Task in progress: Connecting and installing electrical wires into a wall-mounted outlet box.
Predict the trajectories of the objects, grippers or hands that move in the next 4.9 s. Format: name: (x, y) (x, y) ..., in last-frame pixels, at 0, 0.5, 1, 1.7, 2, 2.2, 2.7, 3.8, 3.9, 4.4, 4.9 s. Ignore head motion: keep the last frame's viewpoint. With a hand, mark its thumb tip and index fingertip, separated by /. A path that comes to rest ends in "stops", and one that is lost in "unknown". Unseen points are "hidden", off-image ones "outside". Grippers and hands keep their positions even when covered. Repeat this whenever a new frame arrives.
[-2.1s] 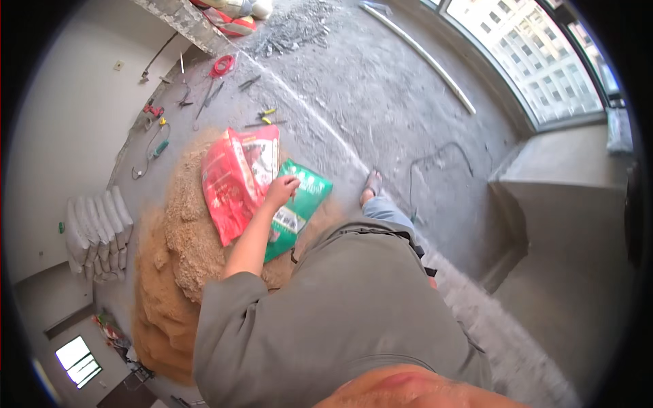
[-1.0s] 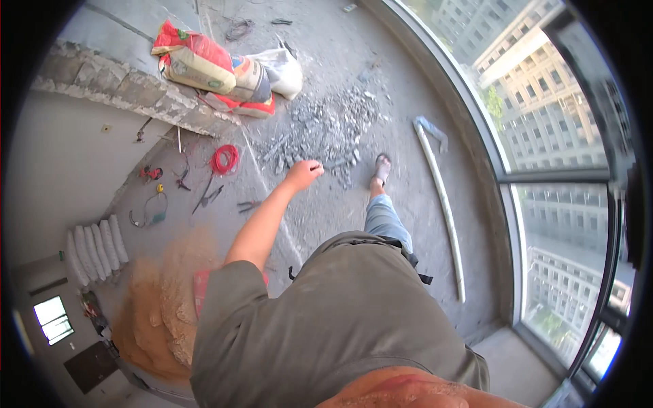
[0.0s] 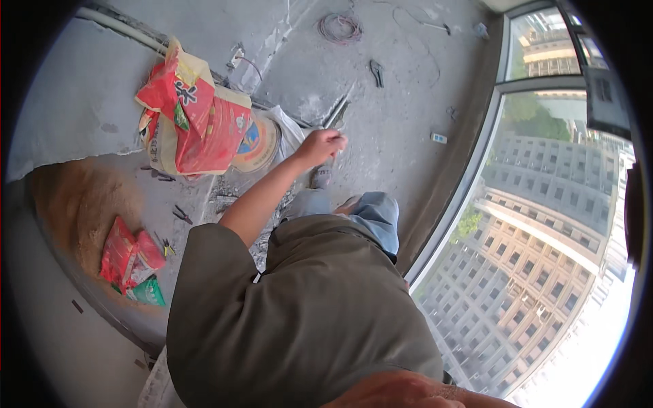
white plastic outlet box: (236, 58) (236, 58) (236, 58) (236, 58) (233, 58) (237, 58) (245, 64) (275, 67) stops
short off-white sleeve tube: hidden (292, 129) (319, 96) hidden hidden hidden hidden (270, 93) (267, 87) (263, 84) (258, 80)
left hand: (344, 141)/(344, 145) (268, 128)/(272, 127) (296, 92)/(299, 94) (233, 71)/(228, 78) (222, 68)/(221, 76) (228, 73)/(228, 77) (236, 77)/(234, 79) (264, 80)/(263, 79) (259, 81)/(261, 77) (261, 76)/(262, 74) (261, 76)/(262, 76)
right hand: (387, 278)/(387, 282) (442, 111)/(440, 113) (353, 28)/(351, 35) (250, 60)/(246, 66) (253, 62)/(248, 66) (254, 58)/(250, 61) (235, 55)/(233, 61) (251, 65)/(253, 70) (248, 63)/(249, 69) (246, 65)/(247, 69) (247, 68)/(248, 71)

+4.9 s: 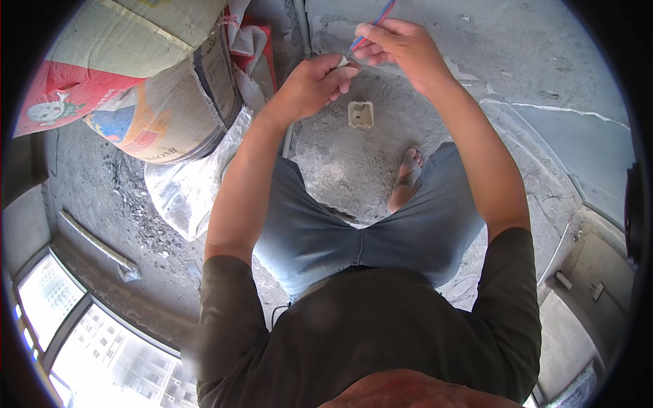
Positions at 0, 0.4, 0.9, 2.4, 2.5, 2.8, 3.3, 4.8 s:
red and blue wires: (368, 31) (369, 36) (377, 23) (353, 58) (352, 58) (369, 43) (386, 40) (384, 32)
short off-white sleeve tube: (339, 67) (341, 97) (351, 69) (368, 27) (366, 28) (374, 15) outside outside
left hand: (352, 73)/(355, 75) (361, 59)/(366, 77) (366, 42)/(377, 59) (355, 62)/(362, 64) (355, 63)/(362, 65) (370, 62)/(378, 68) (383, 60)/(392, 67) (371, 62)/(384, 69)
right hand: (364, 28)/(358, 35) (364, 24)/(358, 35) (378, 8)/(366, 20) (358, 21)/(345, 35) (357, 22)/(344, 36) outside/(359, 6) outside outside

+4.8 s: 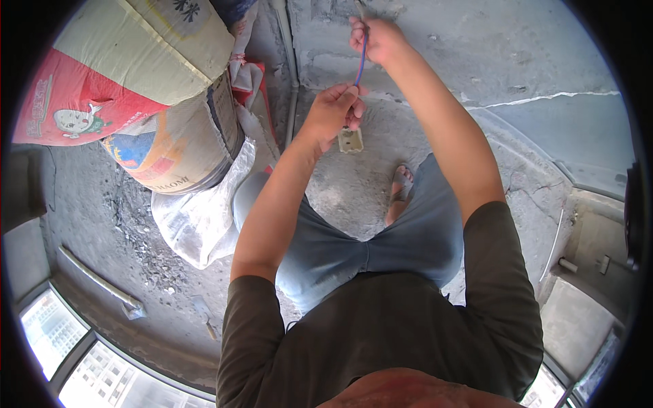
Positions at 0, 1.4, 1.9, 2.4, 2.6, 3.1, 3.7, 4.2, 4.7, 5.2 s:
white plastic outlet box: (351, 140) (351, 140) (331, 117) (343, 76) (348, 78) (351, 76) (368, 74) (375, 57) (367, 41) (368, 37)
red and blue wires: (362, 61) (350, 78) (338, 74) (357, 59) (355, 59) (352, 56) (354, 48) (334, 86) (338, 72) (336, 67)
left hand: (354, 90)/(366, 95) (337, 142)/(328, 145) (339, 131)/(335, 132) (309, 83)/(309, 69) (311, 85)/(309, 69) (317, 85)/(313, 69) (326, 83)/(315, 71) (332, 68)/(335, 67) (334, 49)/(341, 52) (340, 44)/(347, 48)
right hand: (362, 18)/(348, 20) (359, 55)/(350, 62) (375, 67)/(370, 73) (368, 37)/(366, 43) (368, 34)/(366, 41) (365, 34)/(364, 40) (347, 53)/(353, 61) (366, 39)/(357, 53) (371, 39)/(366, 40) (378, 26)/(377, 21)

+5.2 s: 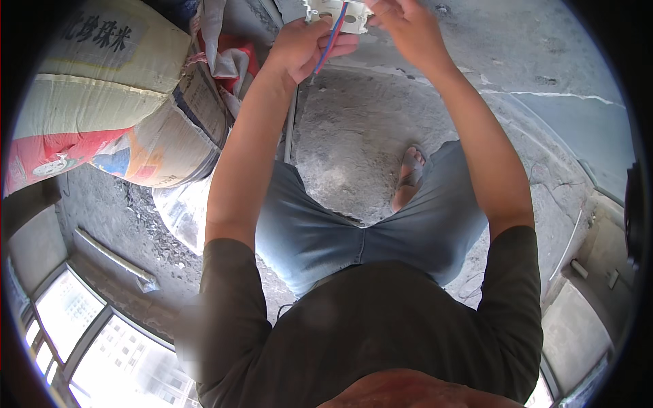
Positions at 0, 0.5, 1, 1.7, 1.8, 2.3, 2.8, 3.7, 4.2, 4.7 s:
white plastic outlet box: (338, 13) (340, 12) (346, 12) hidden hidden hidden hidden hidden outside outside
red and blue wires: (331, 43) (333, 39) (332, 45) (350, 48) (354, 51) (345, 53) (338, 40) (328, 36) (337, 35) (343, 35)
left hand: (330, 18)/(340, 21) outside/(346, 7) (330, 1)/(341, 8) outside outside outside outside outside stops
right hand: outside (353, 26)/(368, 36) (328, 31)/(325, 48) (349, 9)/(339, 13) (352, 10)/(339, 14) (345, 14)/(338, 22) (363, 2)/(358, 7) (337, 4)/(328, 18) outside/(332, 6) outside/(336, 7)

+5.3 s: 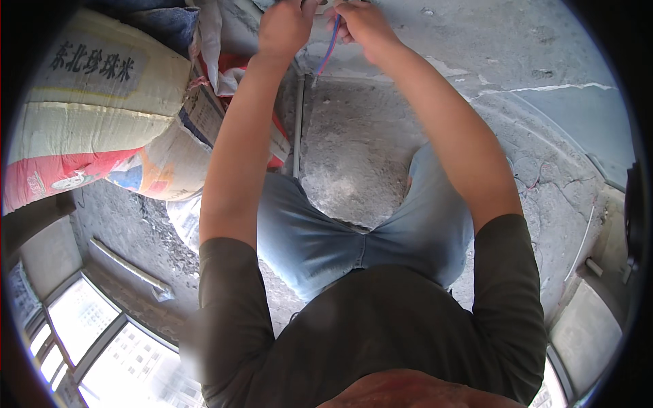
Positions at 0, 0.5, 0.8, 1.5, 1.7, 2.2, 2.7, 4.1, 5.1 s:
red and blue wires: (332, 43) (335, 39) (334, 40) (322, 39) (341, 40) (330, 39) (330, 39) (323, 38) (342, 14)
left hand: outside/(300, 7) outside/(313, 6) (308, 1)/(301, 11) (310, 6)/(303, 18) (320, 8)/(306, 14) outside/(303, 7) (314, 2)/(301, 5) outside/(302, 10) (323, 0)/(302, 12)
right hand: (336, 7)/(326, 16) (333, 9)/(330, 20) (333, 14)/(331, 26) (344, 2)/(333, 16) (349, 2)/(345, 7) (348, 5)/outside (360, 6)/(366, 4) (318, 34)/(311, 42) (342, 10)/(342, 21)

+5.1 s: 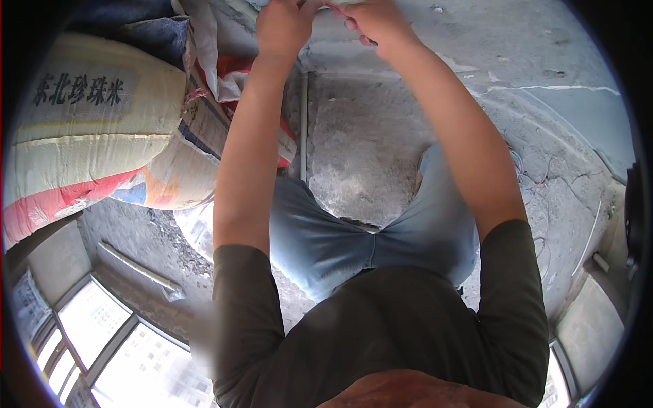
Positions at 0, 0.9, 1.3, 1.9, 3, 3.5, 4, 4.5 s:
red and blue wires: (342, 12) outside hidden hidden outside outside stops
left hand: outside/(299, 12) (317, 2)/(306, 6) outside outside/(329, 3) outside outside (307, 4)/(301, 4) (302, 5)/(300, 8)
right hand: (341, 8)/(341, 20) outside outside outside (364, 2)/(365, 5) (364, 8)/(373, 10) (360, 10)/(366, 4) (360, 14)/(359, 0)

